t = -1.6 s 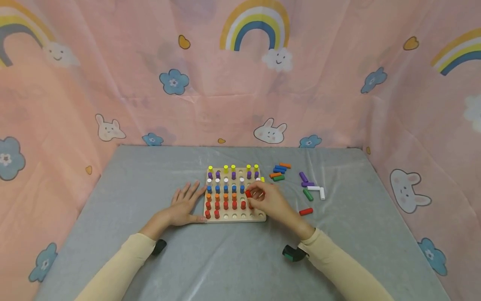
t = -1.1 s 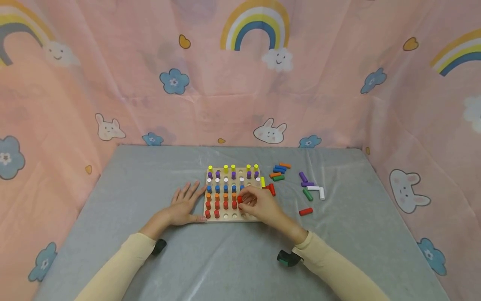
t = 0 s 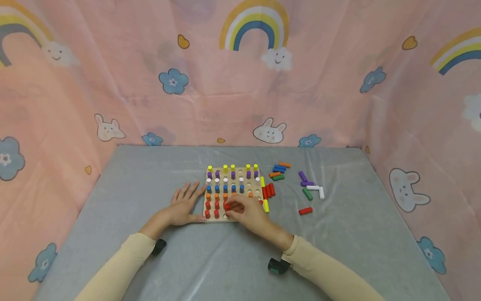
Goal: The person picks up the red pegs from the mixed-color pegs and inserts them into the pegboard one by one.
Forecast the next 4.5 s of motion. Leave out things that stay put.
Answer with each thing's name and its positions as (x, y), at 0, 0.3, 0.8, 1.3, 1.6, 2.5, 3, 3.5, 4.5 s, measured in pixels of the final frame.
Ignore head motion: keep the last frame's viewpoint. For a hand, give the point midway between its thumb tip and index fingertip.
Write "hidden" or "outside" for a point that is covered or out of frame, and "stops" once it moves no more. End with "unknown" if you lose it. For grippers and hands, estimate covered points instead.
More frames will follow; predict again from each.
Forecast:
right hand: (232, 209) (231, 209) (230, 211) (231, 212) (231, 213) (234, 210) (252, 192) (272, 180) (278, 186)

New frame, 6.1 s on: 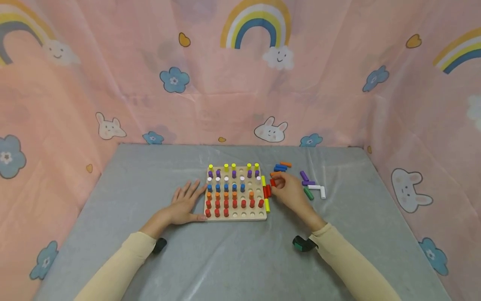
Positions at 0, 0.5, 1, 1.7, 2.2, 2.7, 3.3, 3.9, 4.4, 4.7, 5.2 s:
red peg: (273, 183) (267, 185) (258, 190) (248, 198) (244, 200) (238, 203) (235, 209) stops
right hand: (278, 183) (273, 186) (263, 192) (253, 200) (248, 201) (242, 204) (239, 211) stops

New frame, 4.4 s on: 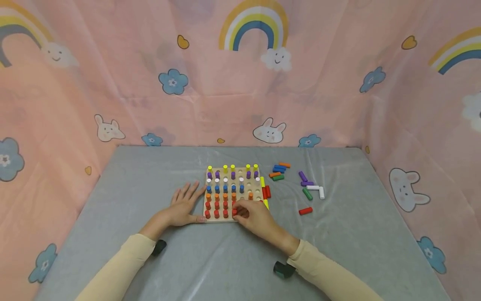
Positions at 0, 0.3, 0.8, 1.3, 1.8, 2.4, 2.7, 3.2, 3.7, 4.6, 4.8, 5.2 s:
right hand: (239, 214) (239, 214) (238, 212) (238, 212) (237, 212) (239, 212) (239, 213) (239, 213) (255, 192) (274, 188) stops

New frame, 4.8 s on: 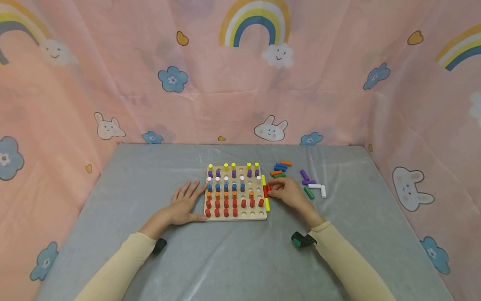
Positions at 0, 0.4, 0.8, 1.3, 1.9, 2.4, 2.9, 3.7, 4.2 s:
red peg: (269, 191) (269, 189) (271, 186) (266, 185) (250, 203) (246, 207) stops
right hand: (275, 187) (275, 188) (276, 185) (271, 185) (255, 203) (250, 208) stops

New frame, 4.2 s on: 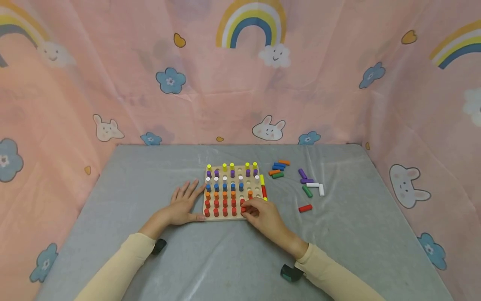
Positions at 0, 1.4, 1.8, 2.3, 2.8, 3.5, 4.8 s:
red peg: (264, 191) (264, 191) (264, 189) (264, 189) (264, 189) (265, 184) (252, 206)
right hand: (248, 210) (269, 187) (270, 188) (271, 189) (271, 190) (271, 184) (256, 207)

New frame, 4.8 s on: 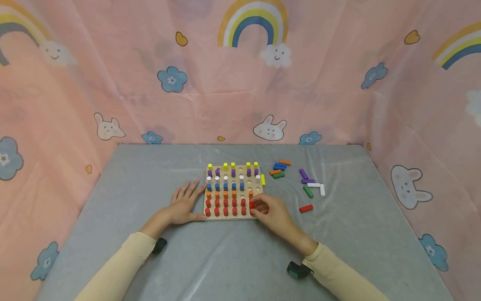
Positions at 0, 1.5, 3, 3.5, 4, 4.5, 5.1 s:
red peg: (306, 208) (306, 208) (305, 209) (306, 209) (299, 210) (284, 208) (271, 205)
right hand: (257, 206) (259, 209) (308, 207) (310, 209) (302, 208) (289, 208) (275, 206)

